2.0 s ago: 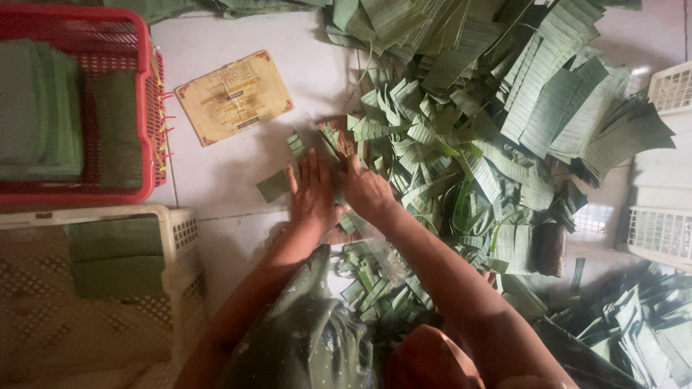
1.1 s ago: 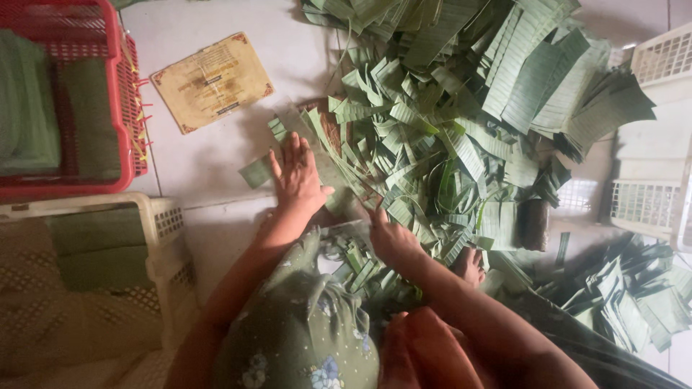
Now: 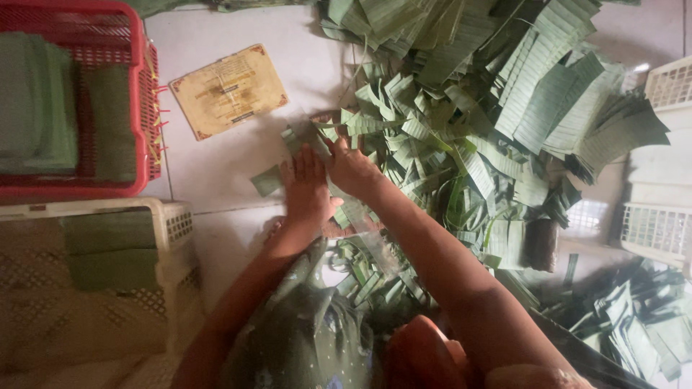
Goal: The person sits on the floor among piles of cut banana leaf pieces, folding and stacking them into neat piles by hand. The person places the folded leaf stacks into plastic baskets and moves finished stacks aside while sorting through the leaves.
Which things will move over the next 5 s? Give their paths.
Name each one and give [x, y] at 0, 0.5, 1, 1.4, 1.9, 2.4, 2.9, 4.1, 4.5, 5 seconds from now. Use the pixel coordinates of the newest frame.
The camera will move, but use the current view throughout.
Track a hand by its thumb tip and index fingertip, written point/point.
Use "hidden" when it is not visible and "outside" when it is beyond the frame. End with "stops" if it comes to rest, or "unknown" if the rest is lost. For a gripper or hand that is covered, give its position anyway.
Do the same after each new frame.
red utility knife: [328, 140] [378, 222] [329, 145] [350, 176] [372, 212] [376, 160] [406, 173] stops
long metal ruler: [353, 210] [348, 203] [354, 209] [351, 206] [345, 199] [350, 204] [352, 190] [383, 171] stops
stack of trimmed banana leaves: [316, 175] [319, 178] [319, 175] [320, 175] [315, 175] [314, 180] [322, 186] [309, 184] [315, 135] outside
left hand: [338, 202]/[314, 152] [339, 199]/[311, 150] [341, 201]/[317, 152] [330, 184]/[312, 143] [339, 199]/[310, 149] [336, 203]/[309, 151] [336, 209]/[307, 150] [314, 207]/[264, 174] [328, 221]/[329, 218] [389, 239]/[383, 235]
right hand: [325, 156]/[326, 140] [385, 243]/[387, 231] [335, 161]/[344, 150] [352, 194]/[360, 182] [379, 229]/[387, 224] [371, 176]/[380, 169] [362, 214]/[363, 188] [317, 202]/[326, 171] [313, 137]/[337, 102] outside

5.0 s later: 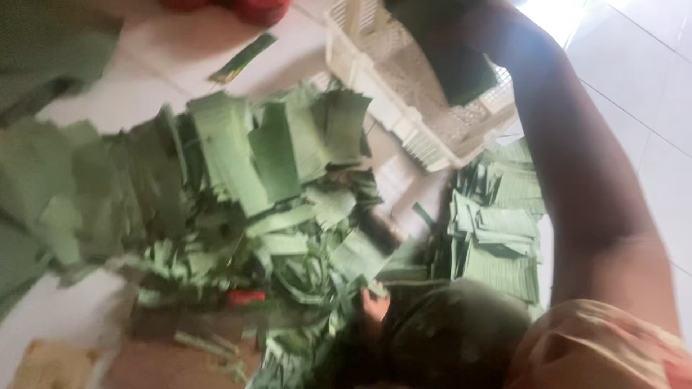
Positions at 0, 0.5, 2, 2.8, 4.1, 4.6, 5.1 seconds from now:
stack of trimmed banana leaves: [449, 49] [426, 119] stops
small bunch of narrow leaf strips: [275, 151] [275, 151] [273, 140] [279, 135] [292, 158] [101, 344] outside
left hand: [322, 309]/[316, 310] [367, 282]/[355, 281] [284, 180]/[257, 163] [311, 175]/[295, 157] [295, 179]/[273, 170] [114, 354]/[110, 352] [98, 326]/[61, 335]
right hand: [423, 36]/[415, 21] [425, 125]/[426, 101] [288, 165]/[287, 148] [285, 152]/[301, 164] [301, 162]/[295, 137] [308, 163]/[296, 138] [302, 154]/[297, 143]

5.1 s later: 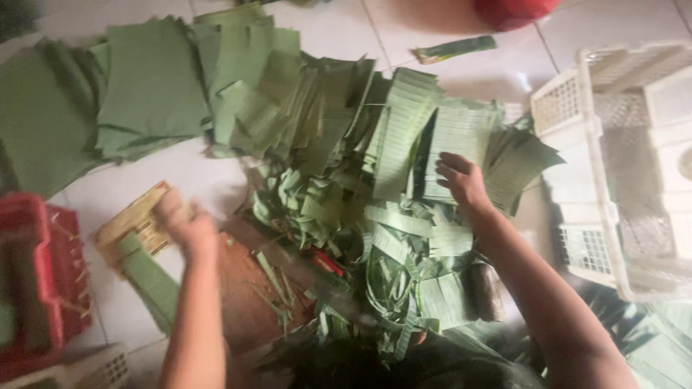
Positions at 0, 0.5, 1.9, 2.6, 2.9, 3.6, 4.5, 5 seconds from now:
thick stack of dark banana leaves: [519, 164] [519, 163] [501, 165] [501, 163] [498, 162] [501, 156] [515, 188] [447, 226]
left hand: [198, 196]/[173, 185] [433, 168]/[413, 149] [412, 189]/[394, 157] [418, 197]/[416, 164] [415, 193]/[414, 163] [410, 195]/[411, 164] [438, 211]/[434, 181] [390, 191]/[422, 189]
right hand: [438, 164]/[439, 150] [471, 166]/[480, 154] [473, 170]/[474, 169] [472, 169]/[476, 160] [472, 163]/[479, 152] [466, 165]/[484, 147] [500, 211]/[525, 186] [458, 221]/[458, 182]

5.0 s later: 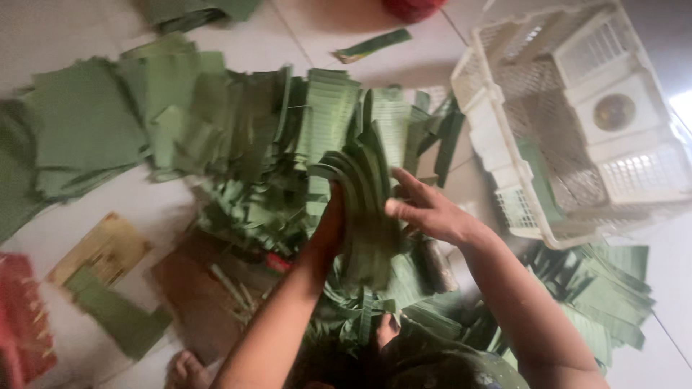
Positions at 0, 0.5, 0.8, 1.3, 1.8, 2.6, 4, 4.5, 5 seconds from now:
thick stack of dark banana leaves: [362, 205] [303, 263] [270, 294] [186, 285] [200, 279] [158, 334] [165, 341] [177, 337] [161, 345]
wide rectangular banana leaf piece: hidden hidden hidden hidden hidden hidden hidden [175, 281] [181, 220]
pale ribbed banana leaf piece: hidden hidden hidden hidden hidden [85, 347] [100, 352] stops
left hand: [334, 186]/[368, 180] [272, 216]/[315, 212] [219, 242]/[268, 233] [146, 257]/[186, 227] [172, 284]/[205, 258] [157, 313]/[197, 272] [145, 318]/[183, 274] [146, 313]/[181, 269] [145, 325]/[183, 280]
right hand: [390, 202]/[393, 167] [311, 174]/[305, 173] [443, 102]/[438, 82] [279, 256]/[265, 223] [195, 304]/[194, 246] [174, 340]/[166, 297] [187, 334]/[188, 283] [197, 289]/[190, 254] [203, 211]/[199, 187]

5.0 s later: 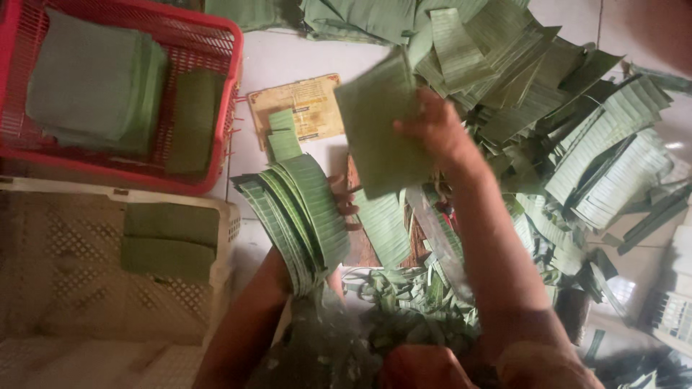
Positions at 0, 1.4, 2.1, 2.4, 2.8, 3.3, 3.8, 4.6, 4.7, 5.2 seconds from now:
thick stack of dark banana leaves: [296, 219] [295, 230] [288, 241] [288, 245] [294, 236] [290, 237] [292, 248] [303, 242] [304, 239] [305, 236]
wide rectangular banana leaf piece: [384, 124] [376, 101] stops
tapered light green leaf piece: hidden hidden hidden [346, 205] [335, 184] [330, 192] [308, 133] stops
left hand: [296, 194]/[341, 176] [281, 204]/[318, 184] [282, 213]/[321, 194] [281, 206]/[321, 187] [281, 205]/[321, 184] [273, 206]/[314, 184] [276, 221]/[319, 201] [294, 208]/[336, 188] stops
right hand: [399, 128]/[403, 101] [329, 232]/[340, 208] [328, 234]/[332, 219] [358, 204]/[356, 198] [323, 235]/[335, 221] [322, 229]/[319, 209] [324, 124]/[338, 95] [377, 213]/[385, 182] [390, 202]/[391, 178] [342, 248]/[371, 194]

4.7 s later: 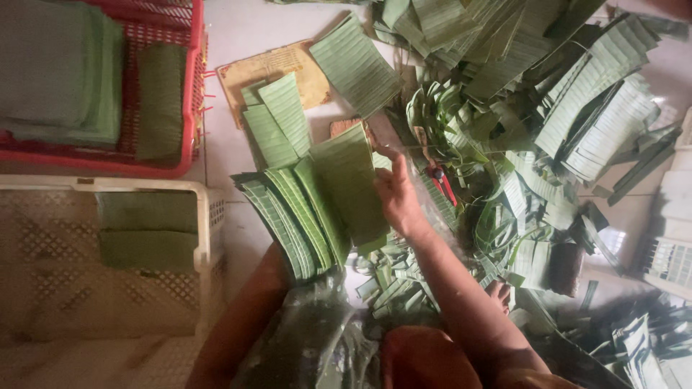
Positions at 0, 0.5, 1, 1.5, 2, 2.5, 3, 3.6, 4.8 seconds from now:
thick stack of dark banana leaves: [294, 218] [294, 216] [292, 217] [283, 219] [277, 222] [259, 234] [266, 222] [278, 223] [272, 219]
thin stack of rectangular leaf pieces: [350, 186] [350, 173] [346, 169] [363, 186] [371, 175] stops
narrow banana leaf strip: hidden hidden hidden hidden hidden [326, 155] [295, 134] stops
light green banana leaf piece: hidden hidden hidden hidden hidden hidden hidden [336, 187] [379, 188]
left hand: [280, 185]/[323, 162] [282, 184]/[326, 160] [276, 191]/[323, 167] [269, 190]/[319, 166] [276, 185]/[319, 171] [277, 199]/[303, 187] [288, 184]/[313, 160] [284, 187]/[310, 167] [277, 188]/[304, 165]
right hand: [380, 173]/[379, 148] [334, 223]/[359, 166] [337, 214]/[361, 159] [378, 190]/[386, 151] [357, 208]/[375, 181] [328, 151]/[331, 146] [291, 218]/[294, 174] [354, 187]/[347, 168] [306, 228]/[311, 187]

